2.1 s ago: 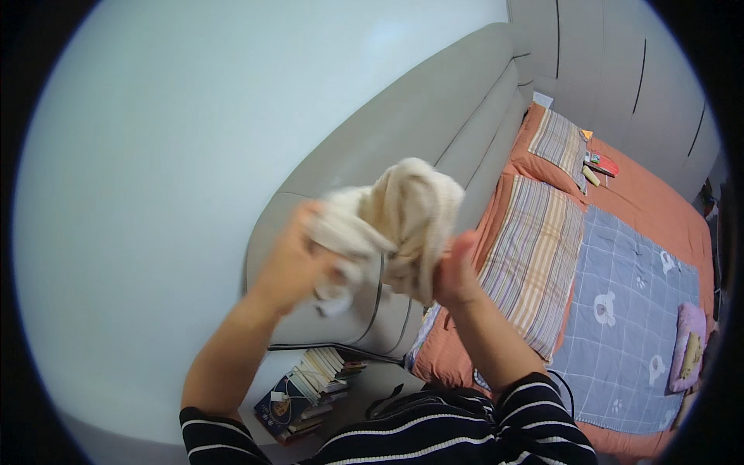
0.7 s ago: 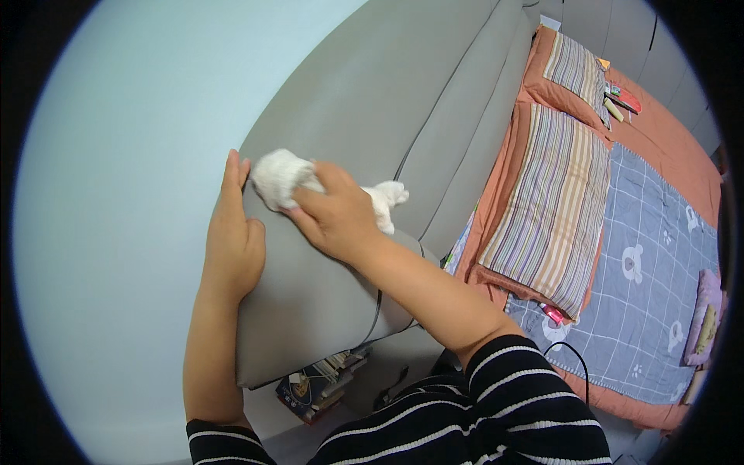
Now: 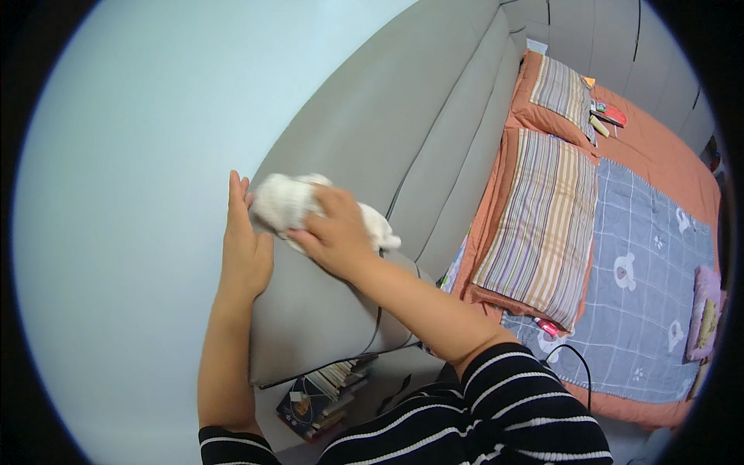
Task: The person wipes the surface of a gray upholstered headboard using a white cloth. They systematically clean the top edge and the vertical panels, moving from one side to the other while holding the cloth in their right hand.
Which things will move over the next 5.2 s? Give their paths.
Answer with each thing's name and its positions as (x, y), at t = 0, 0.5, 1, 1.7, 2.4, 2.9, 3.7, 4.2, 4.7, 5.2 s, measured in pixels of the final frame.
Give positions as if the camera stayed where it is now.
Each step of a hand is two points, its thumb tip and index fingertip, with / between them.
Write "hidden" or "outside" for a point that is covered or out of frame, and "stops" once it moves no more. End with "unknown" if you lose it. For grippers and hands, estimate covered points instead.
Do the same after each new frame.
white cleaning cloth: (305, 207) (411, 227) (385, 323) (352, 373) (355, 347) (414, 296) (381, 261) (426, 262) (426, 342) (420, 356)
left hand: (253, 234)/(228, 175) (293, 231)/(284, 178) (298, 233)/(284, 183) (302, 236)/(289, 187) (304, 238)/(293, 192) (299, 242)/(292, 201) (290, 249)/(296, 208) (285, 253)/(292, 211) (285, 257)/(284, 220) (278, 254)/(279, 220)
right hand: (296, 238)/(305, 226) (398, 232)/(404, 223) (375, 338)/(378, 315) (343, 388)/(340, 367) (349, 363)/(355, 342) (400, 298)/(408, 286) (380, 287)/(385, 265) (424, 272)/(430, 261) (424, 326)/(428, 325) (410, 332)/(413, 332)

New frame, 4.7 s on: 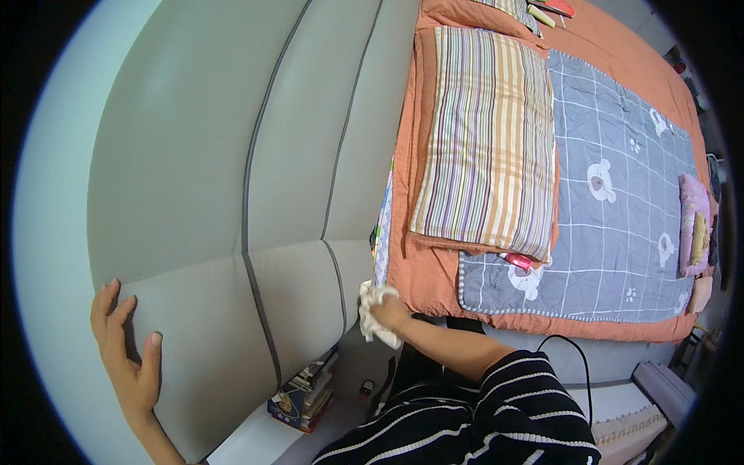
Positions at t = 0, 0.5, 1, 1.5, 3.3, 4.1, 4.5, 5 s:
white cleaning cloth: (377, 312) (379, 321) (376, 289) (354, 343) (374, 249) (363, 259) (368, 262) (376, 212)
left hand: (150, 337)/(129, 298) (144, 336)/(127, 299) (140, 349)/(122, 312) (147, 337)/(134, 305) unknown
right hand: (369, 295)/(375, 290) (360, 299)/(366, 294) (363, 283)/(368, 288) (347, 322)/(338, 323) (361, 260)/(368, 252) (359, 268)/(361, 252) (364, 267)/(360, 256) (369, 222)/(370, 207)

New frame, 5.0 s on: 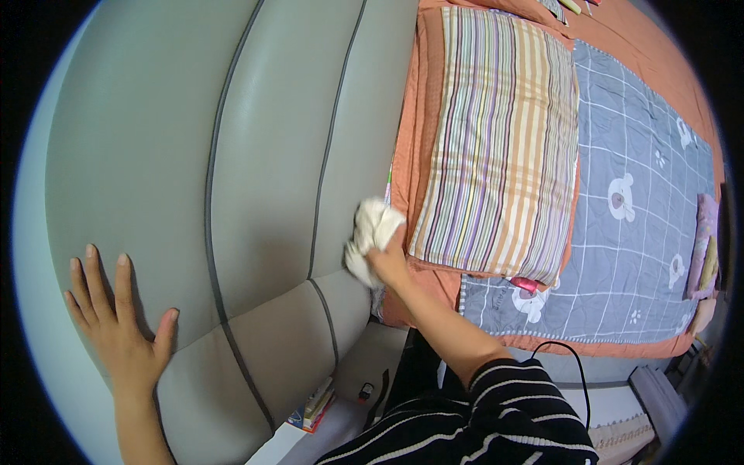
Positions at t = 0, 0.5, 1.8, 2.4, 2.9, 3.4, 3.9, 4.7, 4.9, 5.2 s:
white cleaning cloth: (372, 236) (363, 177) (360, 95) (397, 112) (355, 275) (275, 258) (300, 62) (270, 99) (239, 256) (66, 86)
right hand: (364, 249)/(365, 229) (346, 197)/(352, 174) (333, 116)/(355, 94) (382, 120)/(393, 105) (352, 265)/(357, 257) (273, 273)/(266, 236) (275, 93)/(318, 60) (249, 132)/(266, 87) (231, 257)/(209, 202) (75, 144)/(70, 93)

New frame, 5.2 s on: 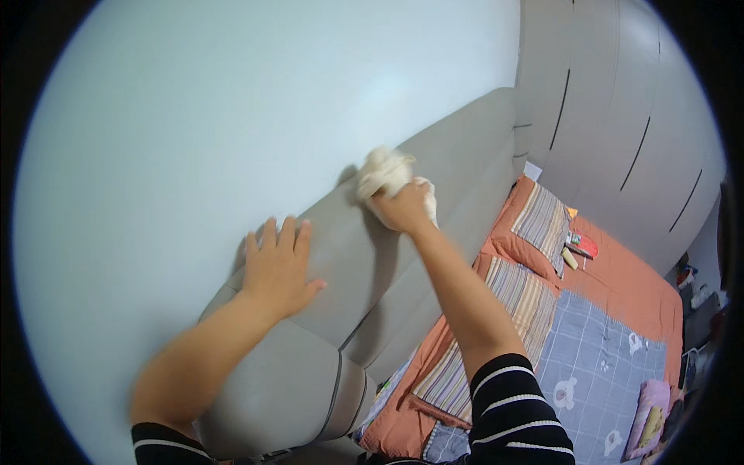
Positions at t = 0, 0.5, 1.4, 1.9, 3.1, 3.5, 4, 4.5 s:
white cleaning cloth: (389, 177) (401, 149) (343, 214) (422, 139) (416, 160) (376, 200) (444, 136) (418, 167)
left hand: (321, 280)/(302, 235) (324, 286)/(297, 249) (310, 284)/(291, 251) (323, 286)/(296, 247) (314, 298)/(284, 256) stops
right hand: (370, 205)/(379, 176) (386, 160)/(395, 142) (349, 239)/(339, 197) (412, 146)/(426, 136) (413, 164)/(417, 150) (382, 209)/(382, 185) (435, 140)/(440, 134) (422, 170)/(422, 160)

